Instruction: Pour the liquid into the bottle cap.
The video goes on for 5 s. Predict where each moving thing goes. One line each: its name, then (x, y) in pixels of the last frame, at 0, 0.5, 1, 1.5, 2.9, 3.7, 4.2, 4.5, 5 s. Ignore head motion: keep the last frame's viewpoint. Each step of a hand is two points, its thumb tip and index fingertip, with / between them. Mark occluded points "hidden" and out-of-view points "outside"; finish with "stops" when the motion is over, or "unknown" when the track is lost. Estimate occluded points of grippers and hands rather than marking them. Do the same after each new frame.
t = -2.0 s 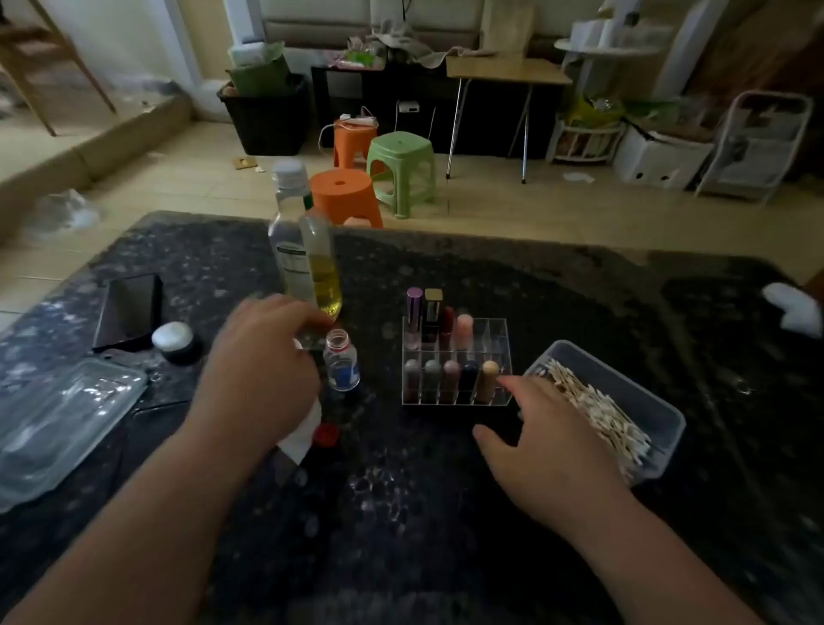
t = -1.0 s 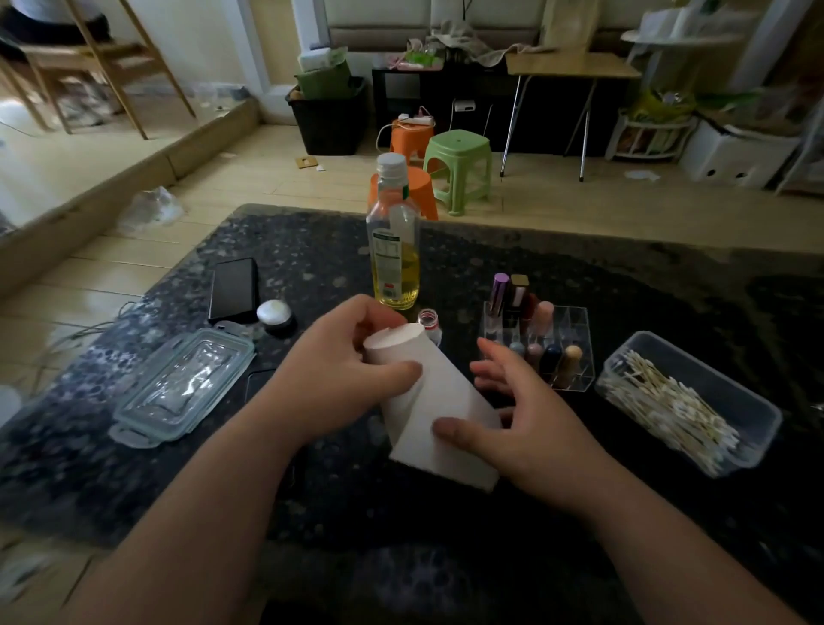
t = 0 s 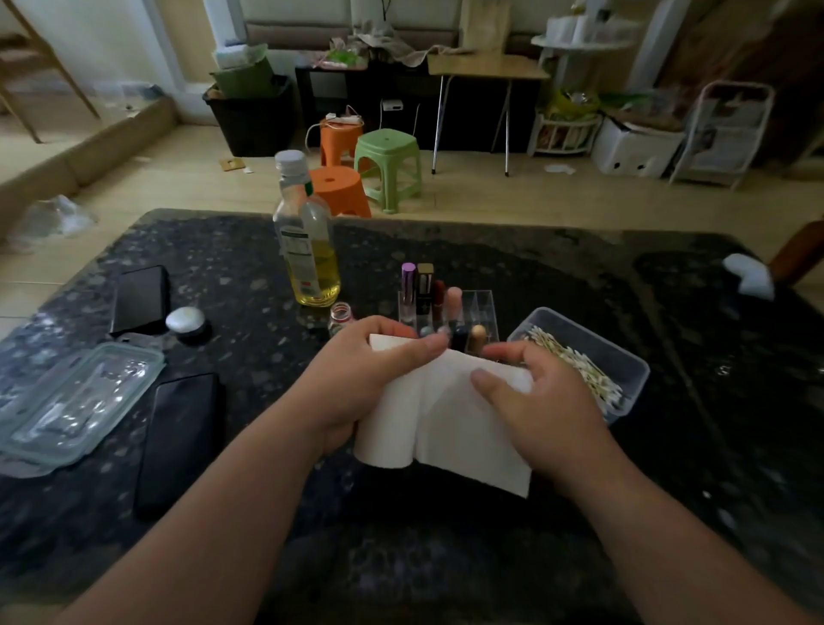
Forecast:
white tissue roll: (390, 406) (390, 388) (278, 349) (280, 363) stops
white tissue sheet: (474, 421) (475, 402) (465, 445) (462, 452) (465, 458) stops
red bottle cap: (335, 397) (335, 397) (335, 397) (335, 397) (428, 400) (326, 390) (328, 378) (428, 390) (513, 400)
small clear bottle with blue label: (341, 318) (341, 318) (341, 318) (341, 318) (341, 318) (335, 324) (344, 309) (464, 335) (586, 376)
left hand: (450, 345)/(422, 342) (436, 321)/(409, 299) (292, 299)/(242, 281) (296, 355)/(267, 317) (440, 405)/(436, 379) (340, 396)/(329, 350) (338, 379)/(332, 334) (441, 398)/(417, 326) (533, 425)/(522, 376)
right hand: (472, 366)/(480, 346) (486, 348)/(482, 381) (487, 409)/(489, 429) (472, 419)/(463, 397) (479, 399)/(477, 379) (324, 345)/(351, 298) (337, 318)/(356, 292) (457, 359)/(474, 316) (550, 402)/(556, 366)

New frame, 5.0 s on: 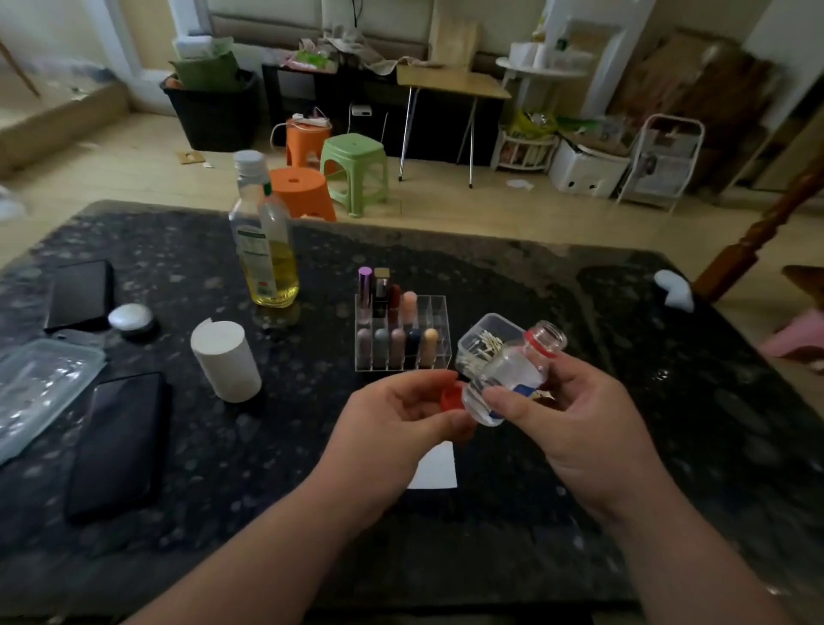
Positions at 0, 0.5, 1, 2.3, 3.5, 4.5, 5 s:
red bottle cap: (453, 397) (437, 363) (423, 367) (421, 371) (425, 369) (301, 363) (294, 354)
small clear bottle with blue label: (512, 374) (494, 367) (464, 383) (488, 373) (488, 375) (315, 345) (312, 351)
left hand: (470, 419)/(462, 375) (447, 394)/(439, 349) (433, 395)/(433, 358) (431, 398)/(425, 363) (436, 395)/(429, 360) (318, 383)/(309, 349) (311, 375)/(299, 341)
right hand: (483, 397)/(490, 365) (472, 399)/(476, 351) (446, 416)/(442, 367) (479, 409)/(472, 354) (473, 409)/(474, 357) (307, 369)/(316, 352) (320, 359)/(339, 335)

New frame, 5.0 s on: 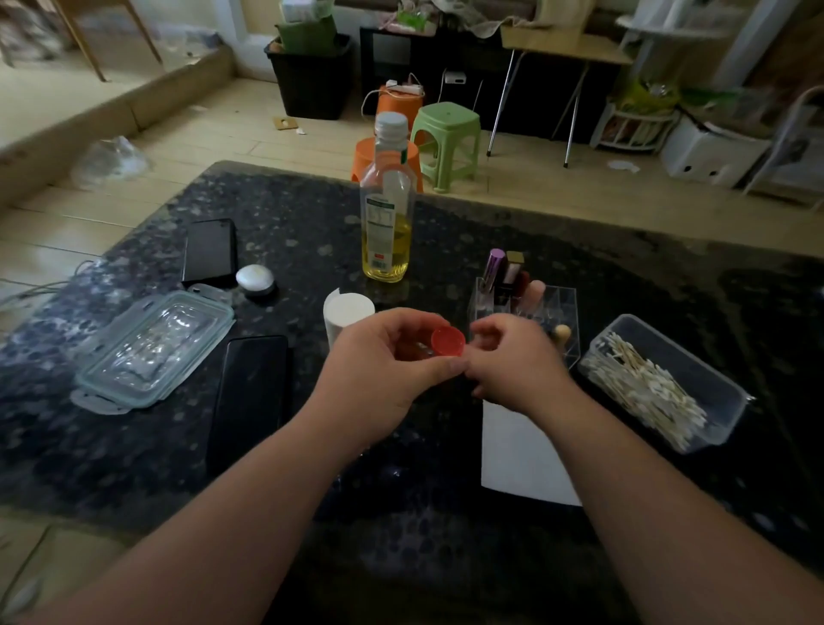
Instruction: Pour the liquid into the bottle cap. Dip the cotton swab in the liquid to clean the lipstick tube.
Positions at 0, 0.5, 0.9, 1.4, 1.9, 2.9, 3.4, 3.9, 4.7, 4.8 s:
red bottle cap: (447, 341) (540, 359) (575, 365) (602, 368) (597, 388) (584, 397) stops
left hand: (464, 367)/(450, 327) (542, 389)/(548, 350) (579, 393)/(587, 360) (608, 398)/(594, 348) (549, 435)/(526, 401) (513, 436)/(499, 430) (482, 443)/(477, 437) (481, 411)/(471, 419) (496, 411)/(476, 408) (495, 413)/(475, 409)
right hand: (452, 346)/(467, 321) (525, 366)/(565, 358) (561, 364)/(591, 365) (582, 369)/(610, 374) (588, 389)/(604, 394) (592, 409)/(611, 409) (564, 366)/(566, 358) (541, 283)/(546, 261) (511, 268)/(508, 227) (515, 263)/(514, 220)

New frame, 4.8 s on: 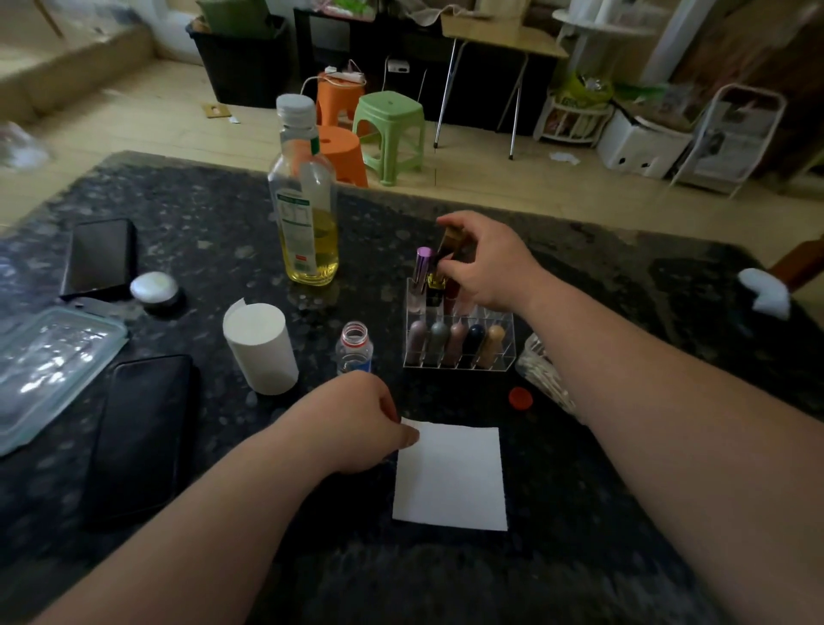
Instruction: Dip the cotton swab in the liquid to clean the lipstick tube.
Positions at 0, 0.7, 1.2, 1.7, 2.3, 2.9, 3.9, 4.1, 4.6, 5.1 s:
white tissue sheet: (451, 475) (451, 475) (451, 475) (451, 475) (451, 475) (451, 475) (451, 475) (451, 475) (443, 475) (488, 504)
purple metallic lipstick cap: (422, 265) (422, 265) (423, 265) (445, 208) (534, 421) (590, 333) (475, 403) stops
rose-gold lipstick tube with clear base: (417, 299) (417, 299) (416, 297) (422, 246) (499, 453) (469, 387) (419, 398) (399, 394) stops
left hand: (421, 429)/(401, 425) (426, 428)/(403, 420) (425, 430)/(404, 421) (427, 418)/(408, 409) (522, 479)/(512, 448) (480, 422)/(471, 405) (429, 422)/(421, 400) (410, 416)/(403, 395) (407, 410)/(393, 390) (468, 497)/(462, 485)
right hand: (442, 262)/(439, 216) (442, 268)/(426, 230) (416, 289)/(399, 235) (427, 239)/(421, 179) (493, 408)/(498, 447) (583, 308)/(584, 333) (465, 411)/(470, 354) (464, 412)/(474, 352) (486, 465)/(485, 440) (531, 488)/(527, 490)

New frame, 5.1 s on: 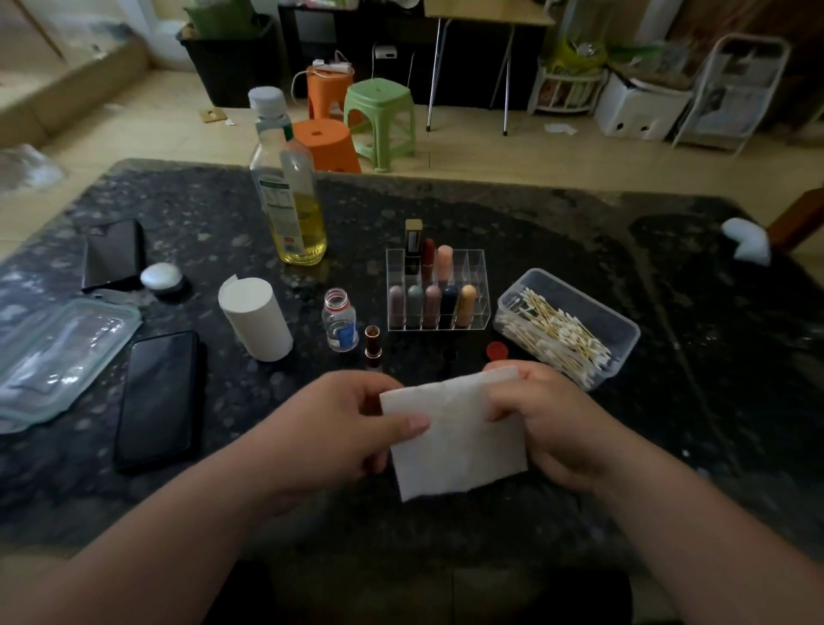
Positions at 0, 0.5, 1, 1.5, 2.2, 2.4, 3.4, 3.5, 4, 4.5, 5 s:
white tissue sheet: (455, 434) (535, 591) (572, 405) (576, 366) (535, 398) (527, 400) (523, 410) (516, 412) (556, 425) (520, 436) (530, 425)
purple metallic lipstick cap: (449, 354) (449, 354) (449, 354) (466, 367) (435, 405) (434, 393) (450, 402) (447, 406) (463, 403) (453, 422) (448, 413)
left hand: (425, 418)/(424, 412) (467, 527)/(475, 548) (467, 377)/(426, 341) (498, 377)/(483, 365) (454, 424)/(452, 410) (450, 401)/(461, 399) (443, 373)/(461, 412) (445, 367)/(462, 407) (480, 397)/(491, 401) (472, 366)/(440, 451) (465, 351)/(469, 421)
right hand: (483, 411)/(481, 414) (496, 573)/(484, 513) (559, 379)/(578, 354) (567, 349)/(567, 333) (487, 396)/(493, 392) (480, 394)/(483, 390) (476, 404)/(471, 402) (462, 416)/(464, 413) (473, 441)/(501, 423) (460, 436)/(484, 436) (464, 431)/(491, 423)

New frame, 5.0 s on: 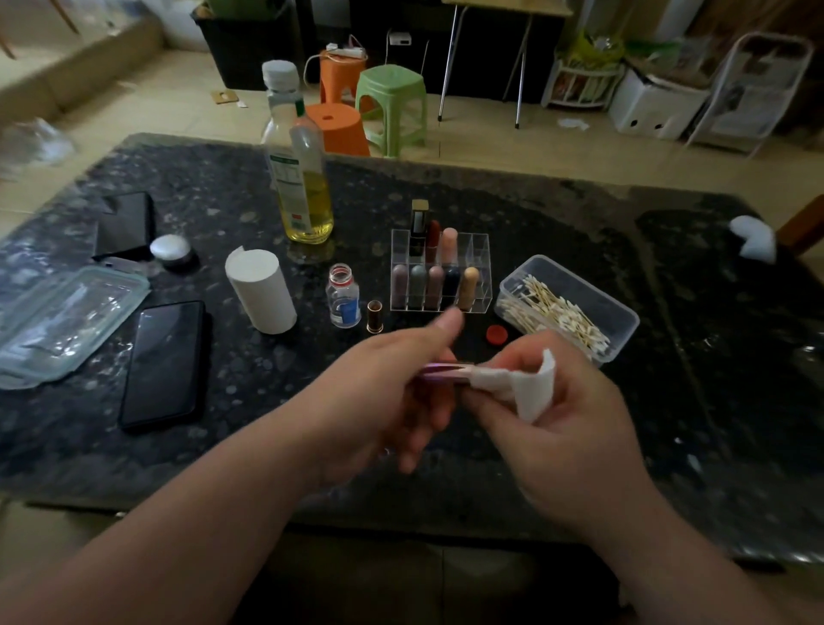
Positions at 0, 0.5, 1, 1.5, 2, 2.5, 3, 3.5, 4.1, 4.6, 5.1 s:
white tissue sheet: (521, 385) (509, 394) (537, 374) (531, 376) (542, 401) (525, 408) (521, 397) (526, 421) (557, 385) (477, 414) (454, 423)
purple metallic lipstick cap: (444, 374) (448, 368) (467, 365) (483, 367) (469, 391) (468, 378) (467, 378) (453, 351) (434, 315) (461, 350) (403, 350)
left hand: (463, 314)/(464, 384) (439, 309)/(427, 368) (447, 293)/(477, 387) (467, 292)/(460, 397) (455, 299)/(462, 417) (490, 370)/(465, 427) (453, 301)/(422, 395) (502, 362)/(470, 416) (392, 276)/(392, 383) (451, 329)/(445, 408) (425, 336)/(410, 411)
right hand: (459, 391)/(485, 382) (467, 384)/(483, 389) (483, 375)/(508, 351) (475, 372)/(495, 356) (480, 397)/(502, 411) (476, 380)/(474, 359) (472, 387)/(493, 404) (492, 390)/(474, 362) (559, 349)/(519, 312) (465, 375)/(465, 361) (466, 383)/(473, 369)

